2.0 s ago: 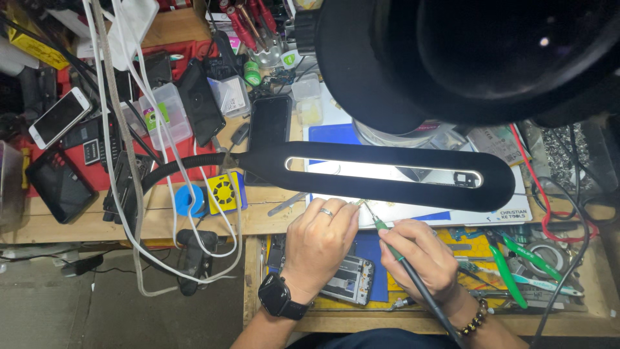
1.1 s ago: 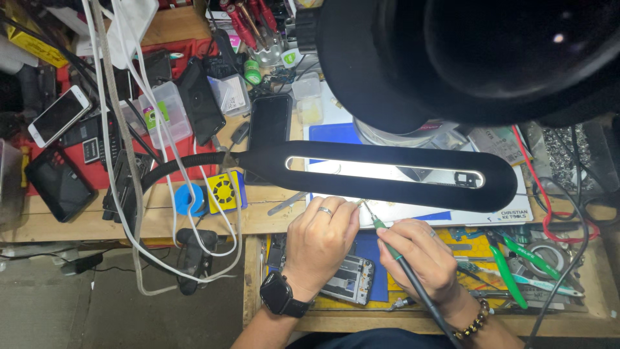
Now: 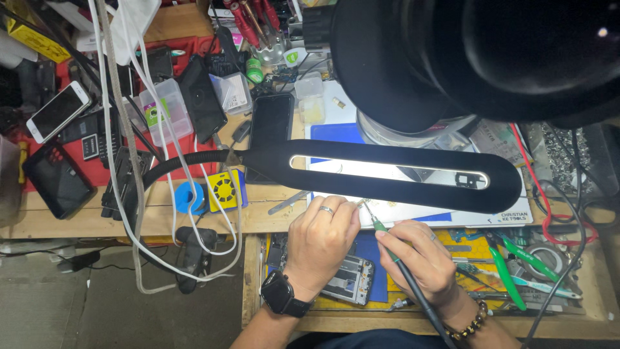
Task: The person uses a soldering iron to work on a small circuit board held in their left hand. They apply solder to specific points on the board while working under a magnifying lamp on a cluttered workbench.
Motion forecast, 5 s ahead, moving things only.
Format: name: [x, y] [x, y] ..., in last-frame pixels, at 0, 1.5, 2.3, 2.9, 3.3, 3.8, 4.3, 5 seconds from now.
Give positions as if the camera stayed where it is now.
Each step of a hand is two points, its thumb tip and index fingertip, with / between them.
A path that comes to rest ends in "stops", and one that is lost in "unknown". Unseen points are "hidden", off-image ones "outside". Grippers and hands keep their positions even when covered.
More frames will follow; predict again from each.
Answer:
green and black soldering iron: [407, 271] [407, 272] [405, 272] [405, 272] [405, 272] [406, 272] [407, 271] [423, 270]
right hand: [383, 245]/[382, 231] [382, 246]/[383, 232] [381, 247]/[381, 235] [381, 247]/[382, 233] [382, 247]/[383, 232] [382, 246]/[383, 232] [382, 244]/[383, 229] [392, 239]/[397, 228]

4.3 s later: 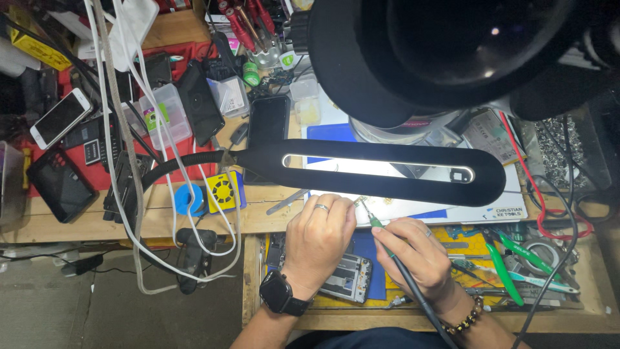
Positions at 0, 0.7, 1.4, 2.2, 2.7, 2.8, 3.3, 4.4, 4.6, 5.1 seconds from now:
green and black soldering iron: [403, 269] [419, 267] [413, 267] [404, 267] [404, 267] [404, 267] [408, 267] [404, 266] [405, 267] [418, 264]
right hand: [379, 242]/[379, 227] [388, 237]/[393, 225] [386, 243]/[390, 230] [381, 244]/[382, 229] [379, 244]/[382, 229] [379, 244]/[382, 229] [380, 241]/[382, 226] [378, 244]/[381, 228] [378, 244]/[380, 229] [390, 236]/[394, 224]

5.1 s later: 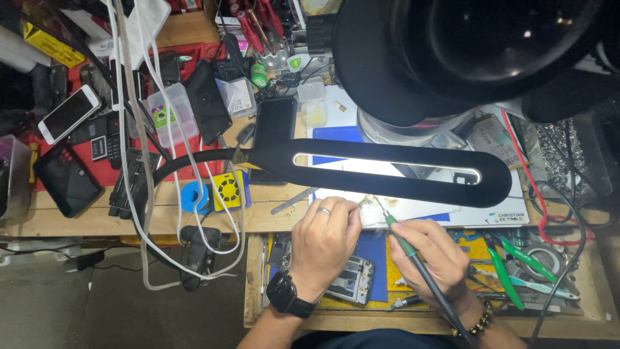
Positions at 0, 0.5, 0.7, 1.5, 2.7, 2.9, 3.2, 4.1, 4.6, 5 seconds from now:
green and black soldering iron: [420, 267] [412, 268] [410, 269] [409, 268] [406, 270] [404, 269] [404, 269] [421, 268] stops
right hand: [393, 238]/[397, 226] [385, 244]/[389, 230] [384, 245]/[386, 231] [382, 244]/[385, 229] [381, 247]/[383, 231] [381, 247]/[383, 230] [380, 247]/[382, 230] [393, 241]/[398, 227] stops

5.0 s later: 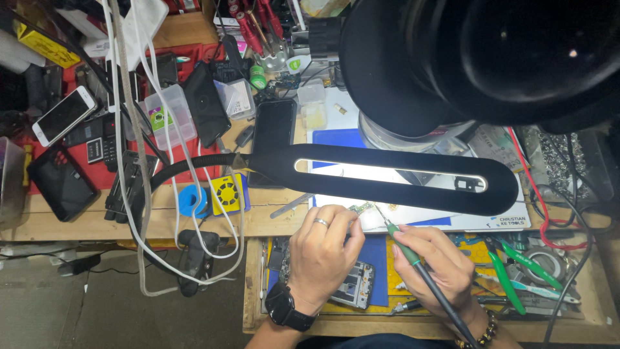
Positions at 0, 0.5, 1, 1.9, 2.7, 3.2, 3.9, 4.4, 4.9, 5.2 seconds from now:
green and black soldering iron: [421, 270] [415, 273] [409, 273] [404, 274] [404, 273] [403, 272] [412, 273] [416, 272] [413, 274] [406, 274]
right hand: [396, 248]/[399, 233] [390, 251]/[395, 236] [385, 253]/[388, 237] [380, 253]/[386, 238] [381, 253]/[386, 236] [380, 253]/[385, 236] [386, 250]/[391, 234] [391, 249]/[396, 234] [387, 251]/[393, 236] [381, 253]/[385, 238]

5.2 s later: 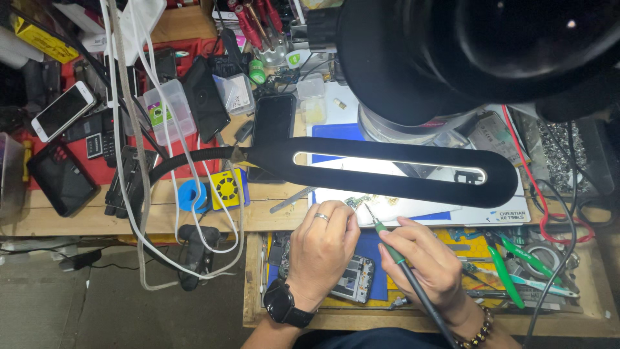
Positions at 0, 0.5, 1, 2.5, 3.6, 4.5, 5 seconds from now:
green and black soldering iron: [405, 269] [402, 269] [400, 268] [441, 243] stops
right hand: [381, 248]/[385, 233] [377, 248]/[381, 233] [375, 246]/[381, 232] [395, 229]/[394, 214] stops

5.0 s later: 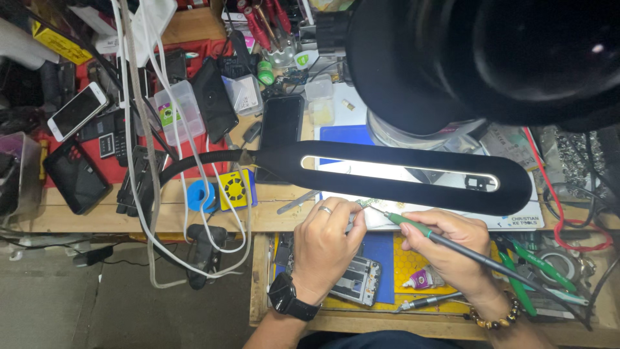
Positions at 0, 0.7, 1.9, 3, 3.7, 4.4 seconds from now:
green and black soldering iron: [449, 244] [450, 243] [449, 258] [427, 270] [417, 270] [412, 270]
right hand: [405, 230]/[404, 215] [405, 231]/[403, 214] [410, 237]/[413, 220] [395, 245]/[398, 231] [390, 248]/[394, 233] [388, 248]/[390, 233]

